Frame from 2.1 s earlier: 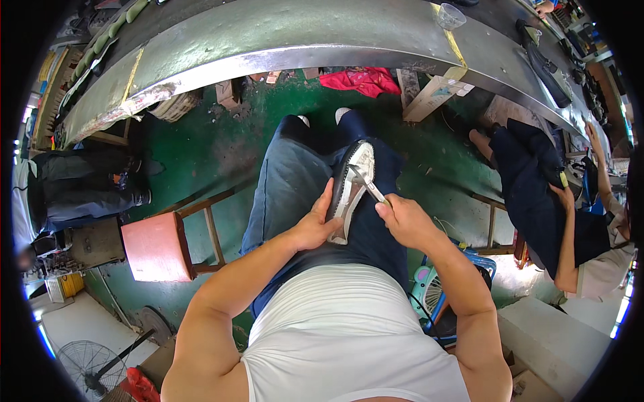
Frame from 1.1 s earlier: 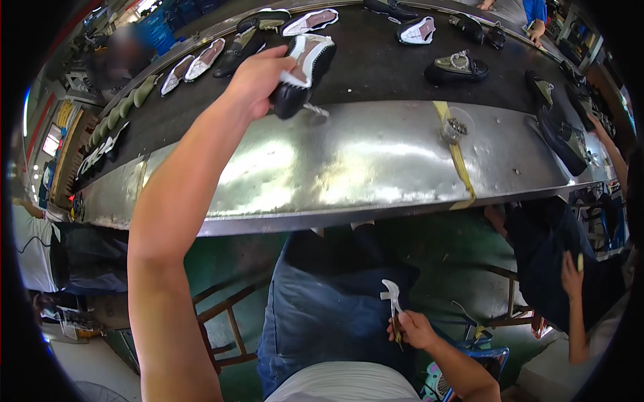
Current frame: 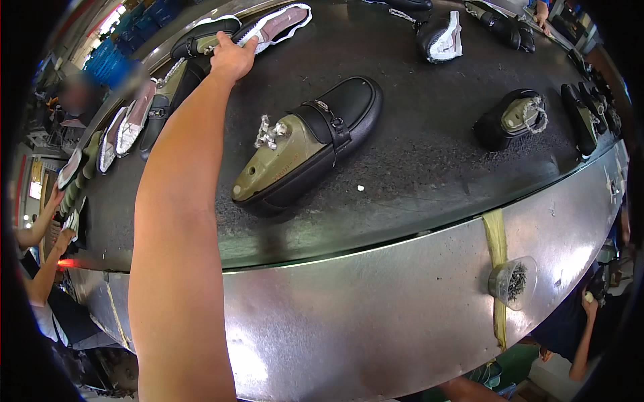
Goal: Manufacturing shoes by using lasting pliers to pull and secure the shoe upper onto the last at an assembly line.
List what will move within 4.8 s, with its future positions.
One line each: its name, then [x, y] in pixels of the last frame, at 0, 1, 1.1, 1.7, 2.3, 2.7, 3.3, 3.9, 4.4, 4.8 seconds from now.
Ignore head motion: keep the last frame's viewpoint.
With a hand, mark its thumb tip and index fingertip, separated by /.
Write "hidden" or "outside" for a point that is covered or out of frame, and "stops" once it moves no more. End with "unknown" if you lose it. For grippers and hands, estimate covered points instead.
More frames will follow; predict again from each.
metal lasting pliers: hidden [402, 380] [405, 380] [413, 393] outside outside outside outside outside outside
black loafer on last: [272, 27] outside outside outside outside outside outside outside outside outside
left hand: [250, 39]/[213, 37] outside outside [375, 393]/[367, 365] outside/[332, 398] outside/[325, 386] outside outside outside outside
right hand: [406, 368]/[396, 370] [411, 384]/[397, 389] [412, 384]/[399, 388] [410, 401]/[407, 396] outside outside outside outside outside outside

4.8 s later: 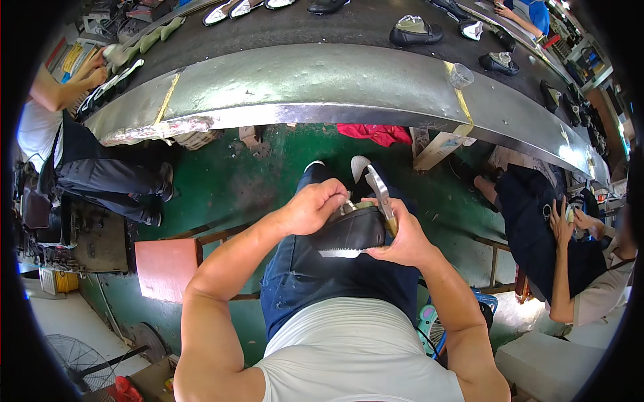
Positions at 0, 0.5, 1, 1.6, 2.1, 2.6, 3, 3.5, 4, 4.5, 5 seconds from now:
metal lasting pliers: [382, 199] [398, 195] [414, 174] [407, 221] [389, 252] [383, 250] [370, 260] [391, 242] [388, 221] [372, 242] [399, 240]
black loafer on last: [348, 229] [356, 226] [372, 209] [367, 234] [375, 234] [377, 234] [369, 230] [376, 229] [372, 231] [370, 233] [370, 223]
left hand: [342, 198]/[343, 198] [355, 200]/[358, 193] [354, 231]/[345, 195] [353, 233]/[356, 232] [364, 263]/[351, 228] [363, 264]/[352, 225] [340, 222]/[349, 224] [361, 237]/[362, 216] [363, 249]/[370, 223] [355, 252]/[345, 225] [348, 250]/[342, 206]
right hand: [368, 252]/[377, 205] [375, 245]/[385, 201] [387, 213]/[400, 186] [400, 249]/[403, 234] [410, 267]/[405, 243] [415, 263]/[408, 248] [380, 274]/[384, 268] [403, 258]/[404, 248] [395, 235]/[402, 238] [383, 259]/[387, 257] [399, 257]/[397, 260]

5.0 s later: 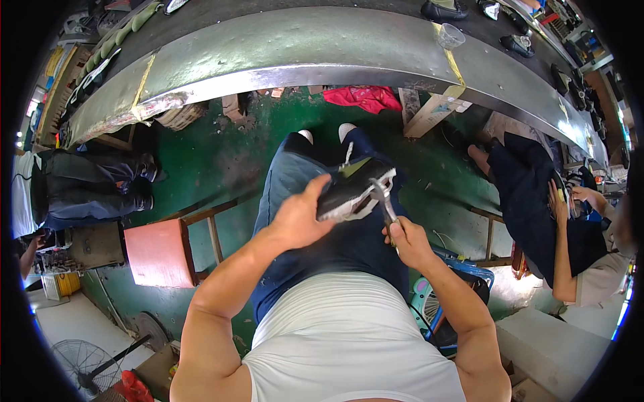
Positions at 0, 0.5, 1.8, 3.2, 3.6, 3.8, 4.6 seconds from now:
metal lasting pliers: [388, 209] [391, 215] [358, 209] [386, 202] [386, 189] [387, 195] [384, 208]
black loafer on last: [355, 191] [347, 207] [344, 208] [352, 206] stops
left hand: [333, 221]/[324, 173] [346, 156]/[356, 169] [327, 187]/[335, 183] [356, 186]/[350, 180] stops
right hand: [388, 228]/[387, 231] [396, 238]/[395, 229] [367, 229]/[375, 228] [401, 217]/[393, 220] [394, 210]/[390, 211] [404, 212]/[399, 215] [391, 225]/[383, 231]

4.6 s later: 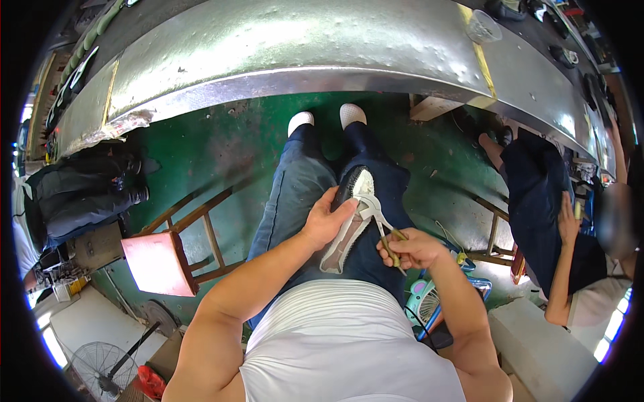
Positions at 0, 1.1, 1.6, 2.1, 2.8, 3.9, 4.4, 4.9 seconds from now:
metal lasting pliers: [382, 224] [379, 193] [370, 251] [380, 253] [377, 232] [397, 211] [395, 185] hidden
black loafer on last: [347, 219] [348, 220] [350, 219] [356, 219] [354, 216] outside outside outside
left hand: [355, 200]/[351, 189] [361, 212]/[349, 192] [363, 211]/[348, 190] [351, 244]/[332, 198] [347, 258]/[328, 195] outside outside outside
right hand: [388, 245]/[380, 247] [384, 218]/[393, 222] [385, 273]/[387, 256] [396, 269]/[397, 271] [388, 255]/[390, 256] [410, 216]/[392, 233] [409, 184]/[390, 204] [403, 180]/[388, 198]

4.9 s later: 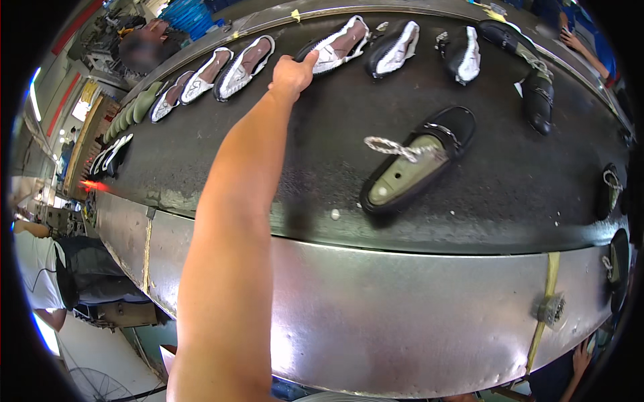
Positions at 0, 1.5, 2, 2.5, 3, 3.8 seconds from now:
black loafer on last: [335, 45] [222, 279] [222, 279] [220, 277] [274, 333] outside
left hand: [311, 53]/[287, 62] [295, 386]/[285, 374] outside [211, 308]/[181, 276] [255, 362]/[242, 334] outside/[392, 378]
right hand: [431, 374]/[415, 382] outside outside outside outside outside

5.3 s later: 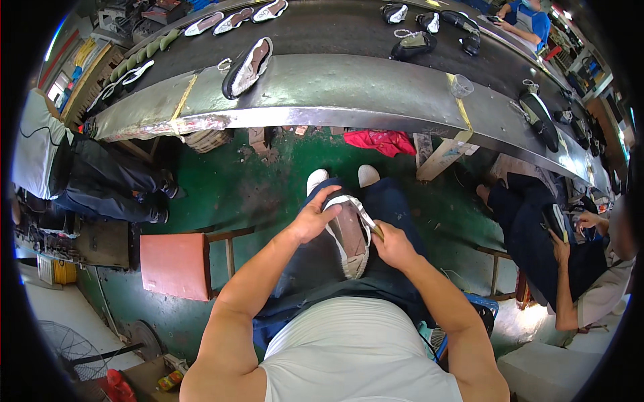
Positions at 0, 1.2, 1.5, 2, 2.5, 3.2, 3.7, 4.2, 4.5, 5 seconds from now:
metal lasting pliers: [369, 222] [414, 281] [416, 279] [381, 273] [381, 273] [386, 284] [409, 265] [381, 260] [386, 253] [408, 237]
black loafer on last: [348, 233] [372, 267] [373, 264] [370, 247] [374, 230] [369, 219] [373, 242] [373, 243] [374, 238] [379, 240]
left hand: [340, 208]/[340, 189] [365, 236]/[378, 249] [367, 225]/[381, 242] [365, 200]/[377, 217] [367, 197]/[376, 198] [357, 205]/[354, 206] [355, 260]/[361, 230] [352, 241]/[355, 235] [352, 236]/[351, 230] [368, 251]/[377, 231]
right hand: [373, 237]/[372, 224] [387, 254]/[374, 267] [388, 255]/[377, 272] [382, 239]/[377, 217] [372, 252]/[382, 209] [396, 305]/[401, 282] [411, 291]/[409, 282] [396, 279]/[400, 271] [395, 270]/[400, 258] [406, 258]/[409, 252]

